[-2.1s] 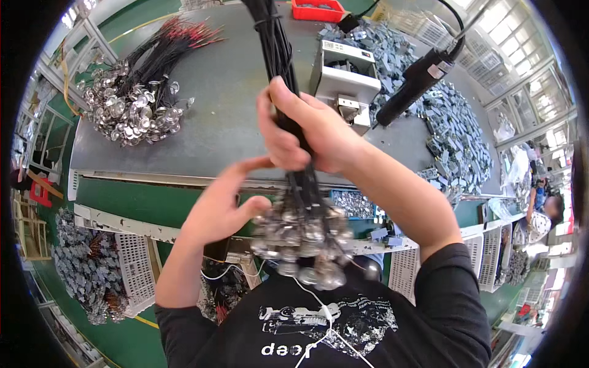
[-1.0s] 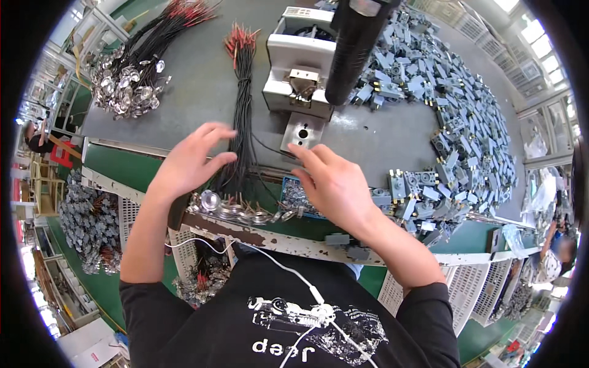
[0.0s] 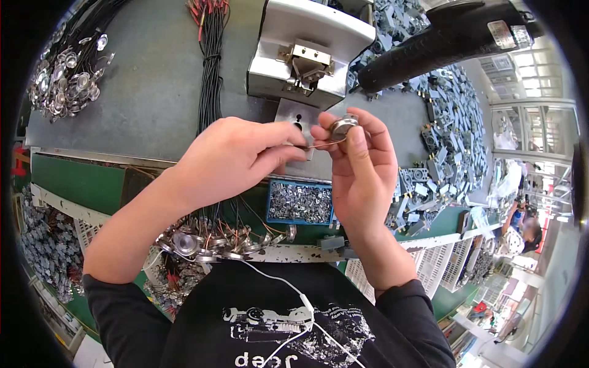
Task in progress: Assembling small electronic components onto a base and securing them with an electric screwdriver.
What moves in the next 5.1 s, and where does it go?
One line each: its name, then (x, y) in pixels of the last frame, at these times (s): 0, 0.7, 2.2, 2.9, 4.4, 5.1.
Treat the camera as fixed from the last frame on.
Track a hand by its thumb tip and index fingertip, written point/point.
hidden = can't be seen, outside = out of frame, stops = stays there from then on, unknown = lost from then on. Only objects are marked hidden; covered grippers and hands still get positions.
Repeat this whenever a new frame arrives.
metal disc sensor with wire: (342, 127) (318, 157) (298, 167) (292, 168) (296, 130) (303, 129)
grey plastic switch base: hidden hidden hidden (394, 123) (297, 126) (303, 126)
black electric screwdriver: (442, 44) (442, 44) (442, 44) (442, 44) (403, 56) (421, 8)
left hand: (289, 155)/(294, 149) (282, 171)/(280, 158) (270, 181)/(281, 184) (274, 185)/(288, 174) (278, 137)/(289, 122) (289, 138)/(288, 127)
right hand: (355, 131)/(347, 107) (310, 176)/(302, 146) (294, 181)/(287, 167) (388, 134)/(392, 109) (464, 27)/(505, 25) outside

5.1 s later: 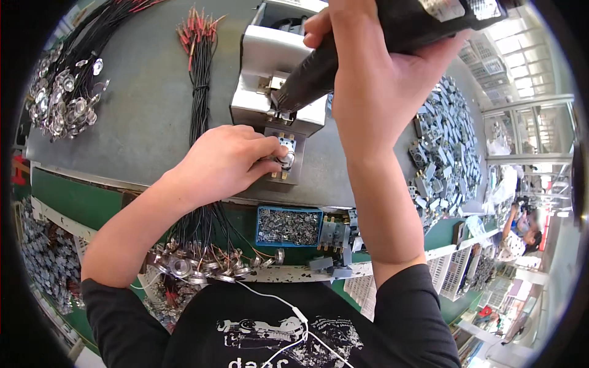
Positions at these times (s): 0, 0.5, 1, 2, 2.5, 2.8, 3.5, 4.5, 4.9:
black electric screwdriver: (391, 28) (336, 24) (406, 68) (436, 27) (377, 21) (348, 22) (409, 65) (377, 59) (369, 70)
right hand: outside outside (315, 12)/outside outside outside outside (324, 42)/(366, 25) (284, 50)/(323, 25) (274, 71)/(331, 22)

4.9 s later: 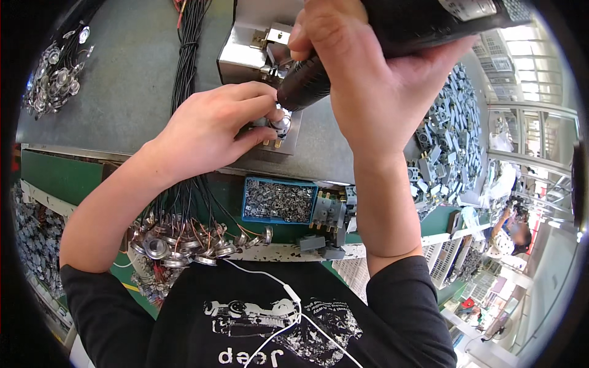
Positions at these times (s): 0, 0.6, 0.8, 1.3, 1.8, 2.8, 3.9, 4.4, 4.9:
grey plastic switch base: (278, 126) (282, 119) (282, 119) (282, 119) (284, 113) (276, 122) (282, 129) (223, 30) (159, 4)
black electric screwdriver: (391, 28) (455, 85) (461, 48) outside (469, 93) (452, 92) (408, 52) (433, 24) (433, 24)
left hand: (265, 135)/(268, 114) (263, 211)/(263, 208) (269, 211)/(270, 208) (280, 210)/(285, 207) (271, 139)/(266, 131) (276, 135)/(281, 105) (273, 141)/(281, 109) (199, 52)/(211, 13) outside
right hand: (277, 3)/outside (400, 22)/(461, 12) outside unknown

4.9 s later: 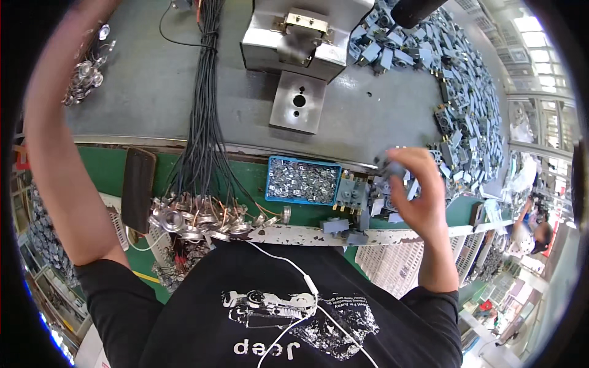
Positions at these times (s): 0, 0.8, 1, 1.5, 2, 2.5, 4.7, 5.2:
black electric screwdriver: (419, 9) (419, 9) (419, 9) (419, 9) (419, 9) (419, 9) outside outside
grey plastic switch base: (390, 168) (301, 100) (293, 94) (303, 98) stops
metal disc sensor with wire: hidden (227, 215) (278, 218) (315, 195) (353, 128) (316, 135) (303, 96) (302, 94)
left hand: outside (200, 143)/(221, 138) (232, 162)/(245, 154) (256, 158)/(268, 145) (270, 131)/(278, 120) (265, 136)/(283, 124) (292, 116)/(291, 102) (295, 118)/(290, 101)
right hand: (395, 180)/(390, 155) (292, 127)/(292, 94) (286, 124)/(284, 96) (316, 135)/(311, 106) (329, 147)/(336, 107) (319, 128)/(299, 127) unknown

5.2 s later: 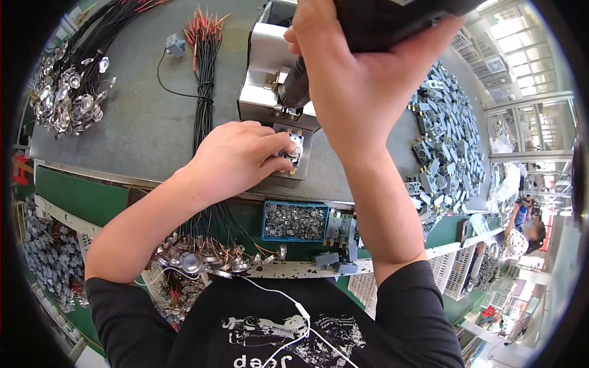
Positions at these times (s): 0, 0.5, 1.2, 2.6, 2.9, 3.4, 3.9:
black electric screwdriver: (368, 23) (403, 47) (368, 45) (366, 41) (336, 33) (442, 123) (435, 117)
left hand: (286, 167)/(280, 150) (282, 165)/(282, 150) (283, 163)/(281, 148) (281, 231)/(286, 230) (288, 226)/(294, 223) (286, 166)/(282, 158) (287, 165)/(288, 144)
right hand: outside (339, 21)/outside (302, 42)/(368, 7) outside outside (424, 86)/(473, 62) (397, 93)/(443, 54)

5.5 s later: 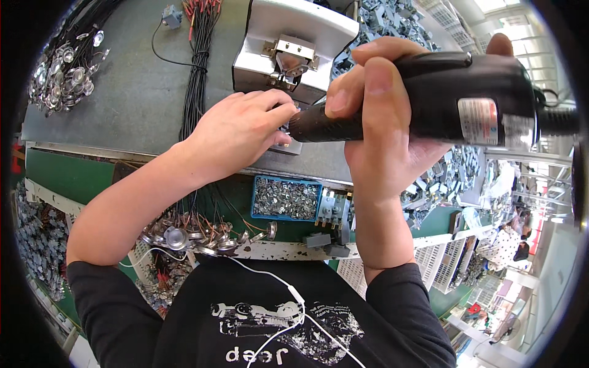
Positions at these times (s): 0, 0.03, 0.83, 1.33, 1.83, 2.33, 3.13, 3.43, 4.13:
black electric screwdriver: (433, 101) (433, 97) (457, 116) (462, 83) outside (434, 62) (440, 90) (427, 85) (405, 71)
grey plastic switch base: (286, 129) (286, 129) (302, 136) (303, 119) (303, 119) (300, 116) (294, 122) (290, 123) (277, 128)
metal disc sensor with wire: hidden hidden (302, 135) (303, 118) (303, 118) (300, 116) (295, 120) (289, 122) (277, 125)
left hand: (283, 139)/(289, 114) (283, 139)/(289, 114) (290, 155)/(306, 146) (265, 212)/(266, 207) (286, 208)/(291, 201) (273, 137)/(272, 130) (279, 139)/(286, 112) (277, 140)/(281, 113) (279, 146)/(288, 115)
right hand: (351, 78)/(472, 53) (350, 78)/(470, 52) (507, 84)/(500, 38) (478, 12)/(471, 10) outside (364, 2)/outside (362, 48)/(389, 19) (351, 54)/(363, 28) (317, 36)/(331, 15)

